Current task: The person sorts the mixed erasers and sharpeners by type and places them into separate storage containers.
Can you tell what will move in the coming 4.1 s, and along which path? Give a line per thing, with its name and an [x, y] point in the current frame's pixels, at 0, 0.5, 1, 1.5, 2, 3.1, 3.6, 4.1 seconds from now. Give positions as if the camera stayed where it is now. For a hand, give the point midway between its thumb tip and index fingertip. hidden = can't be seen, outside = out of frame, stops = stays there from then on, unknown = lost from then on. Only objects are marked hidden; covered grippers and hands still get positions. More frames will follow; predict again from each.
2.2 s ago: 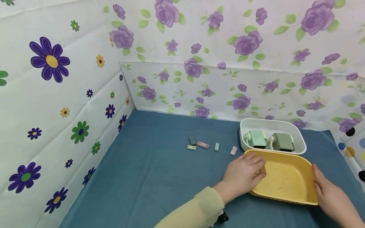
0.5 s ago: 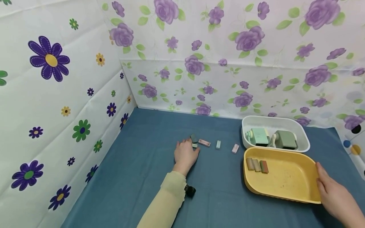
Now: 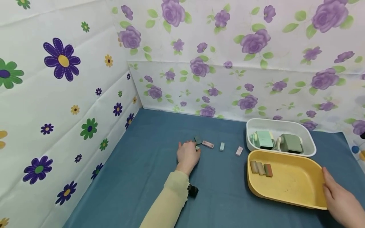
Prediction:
pale green eraser: [197, 148] [194, 147] [191, 145] [187, 143] [186, 143] [186, 143] [194, 147] [215, 151]
left hand: [195, 146] [193, 146] [189, 142] [186, 140] [185, 140] [185, 140] [193, 144] [214, 148]

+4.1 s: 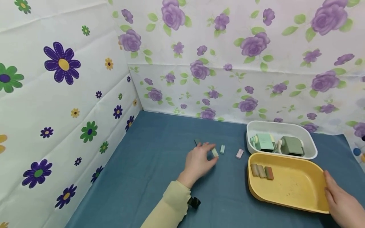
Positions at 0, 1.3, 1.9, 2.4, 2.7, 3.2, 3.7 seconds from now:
pale green eraser: [215, 153] [275, 177] [284, 178] hidden hidden hidden hidden
left hand: [214, 150] [272, 176] [279, 178] [280, 179] [276, 179] [278, 182] [278, 183]

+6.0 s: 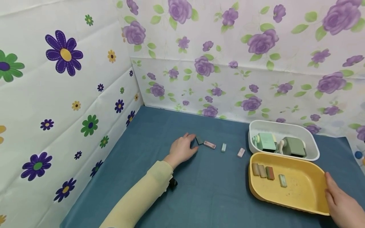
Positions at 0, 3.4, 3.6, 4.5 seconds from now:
dark gray-green eraser: [200, 141] [197, 140] [198, 140] [211, 144]
left hand: [195, 140] [196, 139] [197, 139] [210, 143]

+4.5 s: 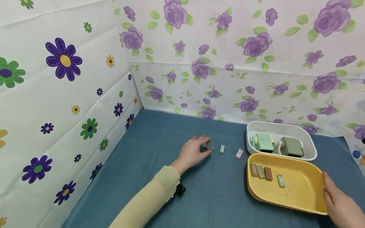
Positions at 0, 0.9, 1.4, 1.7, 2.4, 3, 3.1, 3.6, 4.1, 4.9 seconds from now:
dark gray-green eraser: [209, 145] [248, 167] [267, 183] [267, 188] [264, 188] [265, 190] hidden hidden hidden [256, 187]
left hand: [208, 144] [247, 164] [266, 184] [265, 188] [262, 189] [261, 188] [261, 188] [259, 188] [264, 184] [221, 150]

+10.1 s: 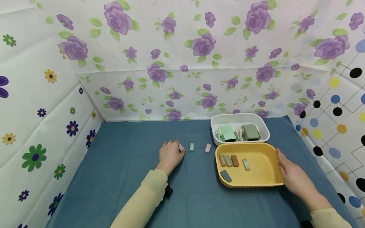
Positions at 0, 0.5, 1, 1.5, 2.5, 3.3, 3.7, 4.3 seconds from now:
long pink eraser: [181, 148] [182, 146] [189, 146] [200, 147] [233, 165] [236, 173] hidden hidden
left hand: [180, 147] [181, 146] [188, 146] [198, 145] [231, 166] [232, 173] stops

